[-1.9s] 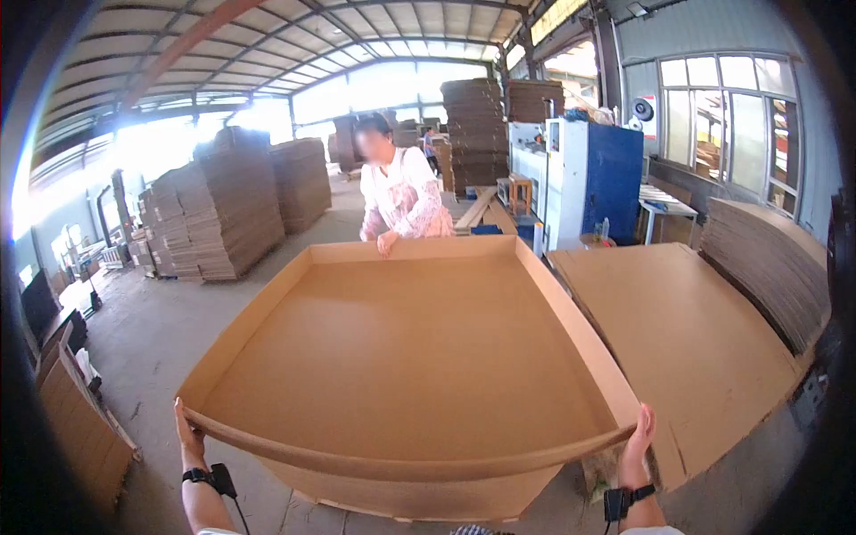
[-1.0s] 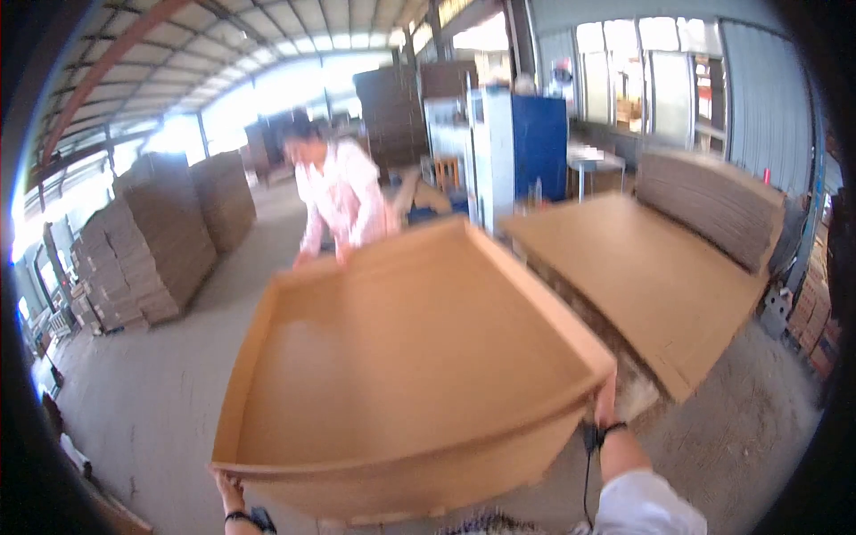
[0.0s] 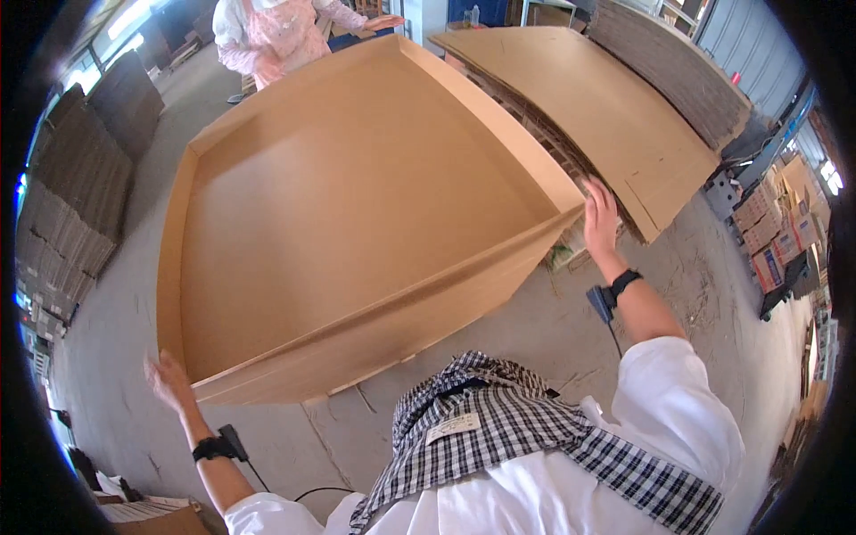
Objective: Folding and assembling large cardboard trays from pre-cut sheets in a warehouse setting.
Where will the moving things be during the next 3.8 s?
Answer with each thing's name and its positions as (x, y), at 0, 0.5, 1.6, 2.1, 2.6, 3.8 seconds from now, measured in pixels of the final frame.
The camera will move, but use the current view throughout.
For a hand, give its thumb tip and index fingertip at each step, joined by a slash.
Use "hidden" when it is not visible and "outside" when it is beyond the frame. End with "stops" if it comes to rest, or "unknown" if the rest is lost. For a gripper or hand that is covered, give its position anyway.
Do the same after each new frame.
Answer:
large cardboard tray: (354, 214) (343, 211) (318, 224) (314, 212) (337, 204) (286, 193)
left hand: (167, 350)/(152, 352) (233, 329)/(239, 356) (179, 389)/(179, 392) (181, 405)/(190, 393) (257, 287)/(241, 267) (676, 145)/(652, 123)
right hand: (591, 194)/(591, 184) (549, 202)/(541, 198) (572, 201)/(576, 191) (590, 207)/(565, 195) (564, 235)/(555, 231) (688, 258)/(682, 260)

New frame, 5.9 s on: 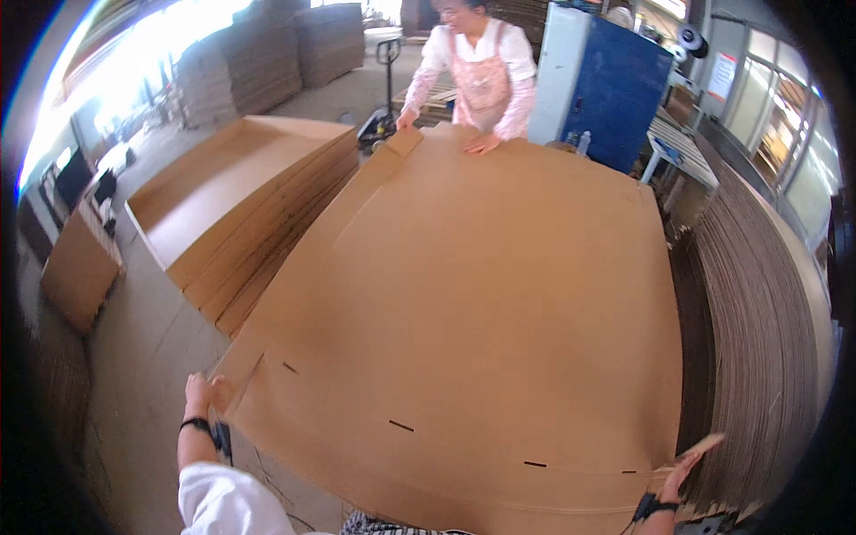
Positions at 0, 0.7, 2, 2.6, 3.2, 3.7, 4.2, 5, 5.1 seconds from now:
pre-cut cardboard tray sheet: (475, 308) (482, 300) (509, 327) (462, 314) (431, 304) (425, 290) (413, 293) (380, 307) (378, 303)
left hand: (211, 380)/(192, 381) (237, 370)/(235, 363) (246, 310)/(251, 295) (286, 349)/(272, 324) (268, 331)/(271, 326) (283, 343)/(278, 319) (285, 346)/(280, 321) stops
right hand: (688, 461)/(692, 462) (644, 441)/(663, 442) (646, 438)/(664, 434) (588, 428)/(618, 406) (437, 375)/(441, 360) (283, 296)/(292, 306) (209, 345)/(219, 337) (273, 336)/(279, 350) (273, 335)/(279, 348)

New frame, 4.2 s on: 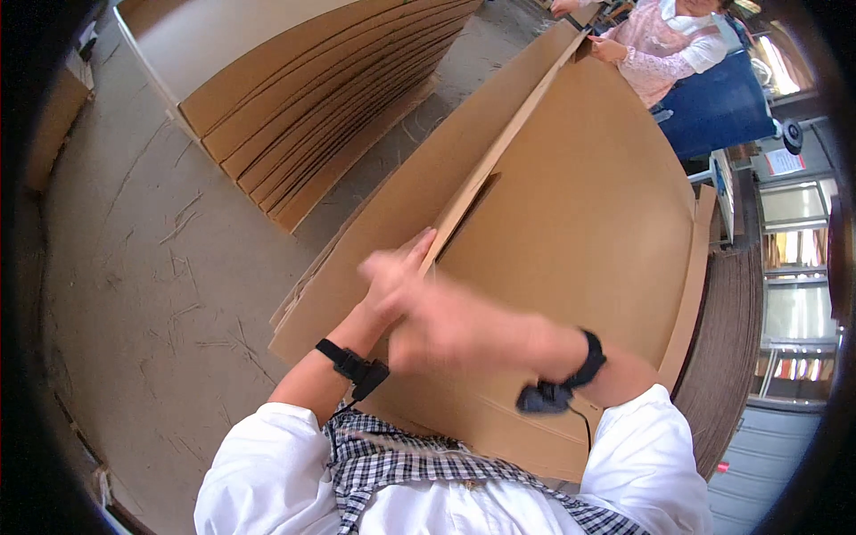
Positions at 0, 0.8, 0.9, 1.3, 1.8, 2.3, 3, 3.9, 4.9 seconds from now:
pre-cut cardboard tray sheet: (575, 234) (537, 231) (533, 224) (509, 210) (507, 230) (533, 199) (536, 178) (529, 163) (549, 113)
left hand: (418, 265)/(428, 230) (426, 278)/(436, 243) (426, 278)/(436, 242) (423, 273)/(433, 236) (424, 268)/(434, 232) (421, 280)/(431, 247) (417, 288)/(427, 260) (421, 288)/(432, 255) (424, 284)/(433, 250)
right hand: (403, 343)/(388, 297) (445, 272)/(455, 296) (446, 270)/(457, 294) (449, 267)/(466, 278) (484, 189)/(489, 193) (502, 156)/(507, 174) (538, 86)/(549, 104) (525, 116)/(536, 133) (506, 147)/(519, 153)

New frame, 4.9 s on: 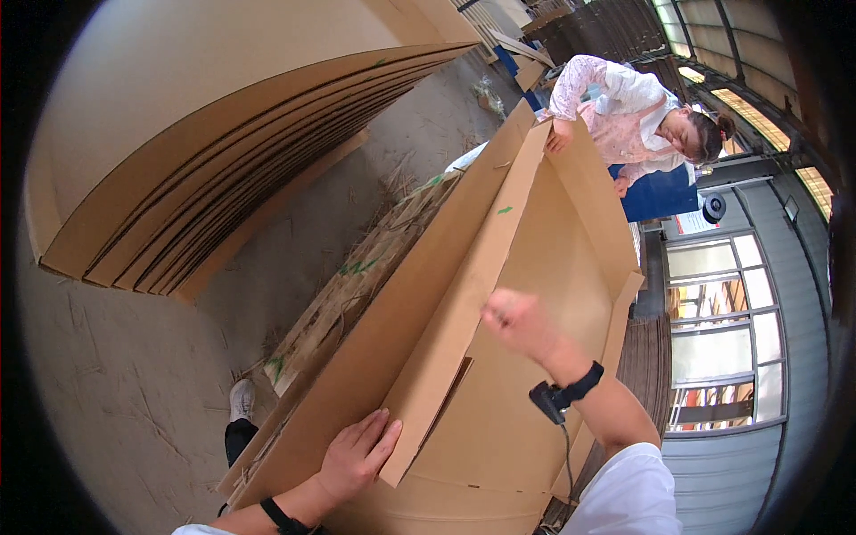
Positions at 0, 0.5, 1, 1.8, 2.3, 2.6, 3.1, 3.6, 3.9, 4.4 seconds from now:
pre-cut cardboard tray sheet: (535, 274) (521, 298) (546, 302) (568, 309) (584, 284) (579, 283) (543, 262) (548, 257) (546, 248) (550, 254)
left hand: (385, 451)/(395, 424) (389, 460)/(395, 420) (384, 440)/(398, 397) (500, 208)/(500, 181) (543, 204)/(546, 205) (594, 92)/(592, 72) (544, 145)/(550, 153) (551, 158)/(552, 157) stops
right hand: (480, 308)/(491, 313) (514, 165)/(526, 165) (479, 226)/(494, 219) (460, 274)/(468, 279) (552, 195)/(552, 226) (538, 167)/(546, 180) (540, 162)/(535, 173) (545, 161)/(549, 171) (546, 160)/(550, 171) (547, 166)/(551, 179)

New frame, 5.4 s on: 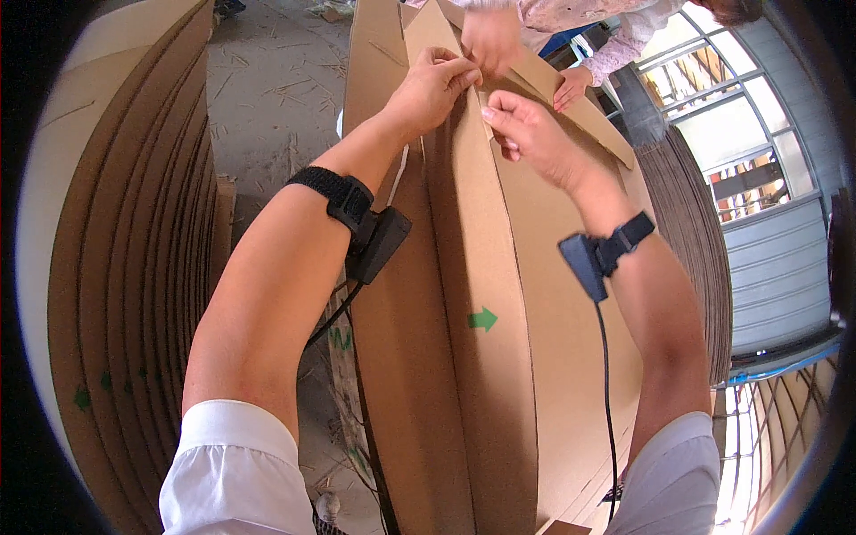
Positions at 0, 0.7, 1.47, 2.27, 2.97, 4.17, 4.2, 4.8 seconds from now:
pre-cut cardboard tray sheet: (555, 267) (556, 261) (552, 319) (603, 499) (602, 499) (613, 414) (609, 412) (664, 366)
thin cardboard scrap strip: hidden (505, 107) (626, 191) hidden hidden hidden hidden hidden
left hand: (474, 79)/(475, 79) (482, 77)/(482, 78) (475, 78)/(477, 76) outside outside outside outside (650, 424)/(646, 402)
right hand: (483, 112)/(493, 129) (502, 123)/(509, 135) (615, 215)/(601, 228) outside outside outside/(507, 523) outside/(510, 530) (635, 430)/(646, 405)

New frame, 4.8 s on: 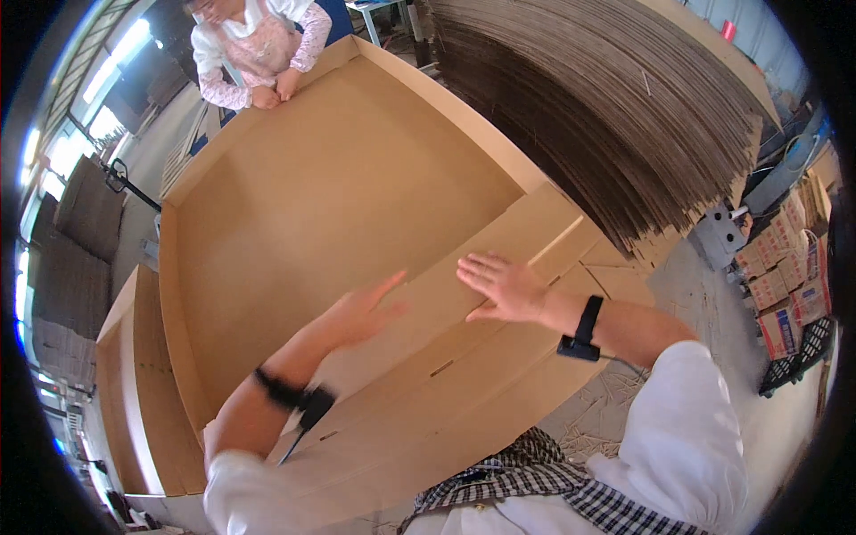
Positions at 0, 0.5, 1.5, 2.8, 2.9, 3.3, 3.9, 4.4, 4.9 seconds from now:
pre-cut cardboard tray sheet: (348, 221) (374, 188) (363, 279) (217, 364) (216, 365) (218, 380) (220, 316) (235, 291) (120, 383)
left hand: (403, 308)/(399, 274) (477, 255)/(461, 262) (381, 397)/(394, 379) (253, 466)/(215, 437) (253, 464)/(215, 436) (253, 466)/(217, 439) (235, 468)/(228, 444) (197, 454)/(204, 453) unknown
right hand: (473, 318)/(462, 270) (469, 324)/(462, 287) (578, 261)/(556, 263) (278, 460)/(272, 437) (267, 462)/(261, 440) (265, 468)/(266, 447) (240, 481)/(241, 472) (461, 323)/(436, 314) (481, 183)/(449, 187)

